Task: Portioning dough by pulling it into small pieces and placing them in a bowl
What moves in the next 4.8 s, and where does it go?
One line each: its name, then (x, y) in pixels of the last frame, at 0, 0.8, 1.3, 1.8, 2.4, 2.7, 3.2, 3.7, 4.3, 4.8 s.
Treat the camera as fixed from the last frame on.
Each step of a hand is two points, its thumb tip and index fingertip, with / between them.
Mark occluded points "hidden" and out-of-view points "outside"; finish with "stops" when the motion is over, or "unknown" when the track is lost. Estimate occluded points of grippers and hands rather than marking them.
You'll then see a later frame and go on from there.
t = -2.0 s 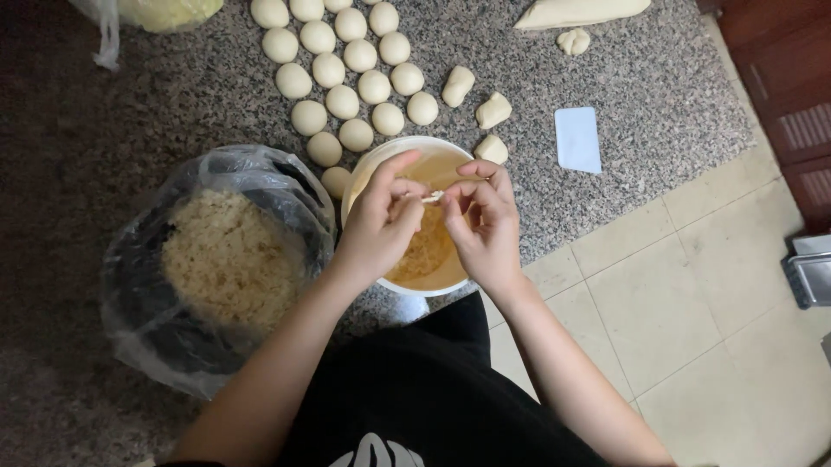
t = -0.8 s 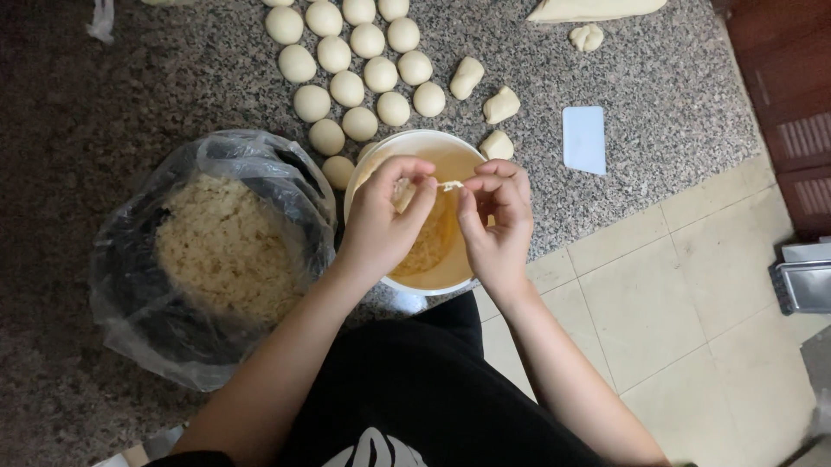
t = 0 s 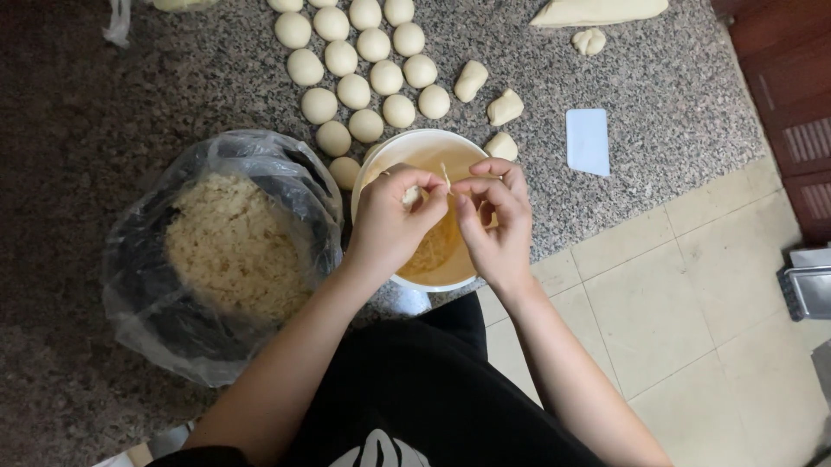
left hand: (448, 191)/(445, 189) (439, 184)/(439, 181) (427, 175)/(427, 173) (445, 185)/(444, 183) (427, 175)/(430, 172) (444, 179)/(445, 177) (395, 157)/(430, 153) (431, 179)/(436, 143) (422, 186)/(437, 164) (410, 178)/(426, 150)
right hand: (461, 195)/(456, 189) (473, 184)/(470, 183) (486, 176)/(480, 177) (453, 190)/(451, 187) (493, 176)/(490, 177) (464, 185)/(473, 170) (456, 187)/(453, 190) (439, 202)/(439, 196) (487, 178)/(482, 178) (459, 190)/(457, 176)

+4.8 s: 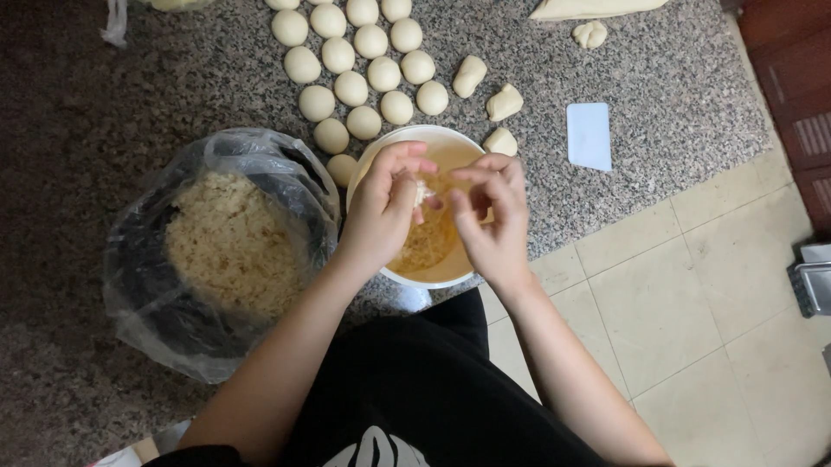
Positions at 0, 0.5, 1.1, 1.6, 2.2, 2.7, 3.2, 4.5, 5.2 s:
small clump of pale dough shreds: (422, 193) (430, 194) (422, 190) (401, 184) (405, 186) (423, 188) stops
left hand: (407, 177)/(423, 149) (412, 182)/(424, 148) (442, 190)/(449, 174) (399, 150)/(417, 139) (411, 158)/(412, 147) (453, 181)/(451, 177) (448, 184)/(447, 181) (439, 178)/(441, 176) (440, 183)/(442, 181)
right hand: (456, 189)/(455, 175) (455, 187)/(454, 185) (470, 177)/(466, 179) (454, 187)/(456, 181) (461, 185)/(460, 184) (455, 183)/(454, 188) (461, 182)/(458, 184) (474, 175)/(480, 160) (474, 177)/(471, 176)

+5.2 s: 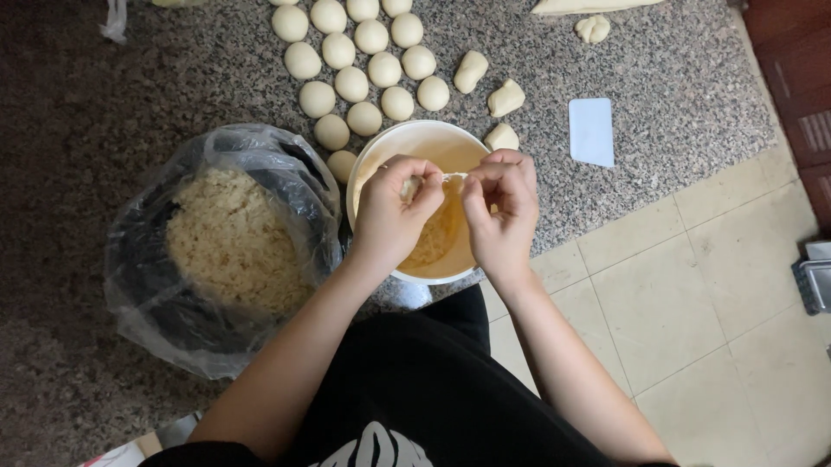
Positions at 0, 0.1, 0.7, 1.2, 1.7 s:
left hand: (439, 182)/(442, 180) (437, 177)/(437, 175) (454, 185)/(449, 185) (441, 179)/(440, 176) (418, 152)/(448, 158)

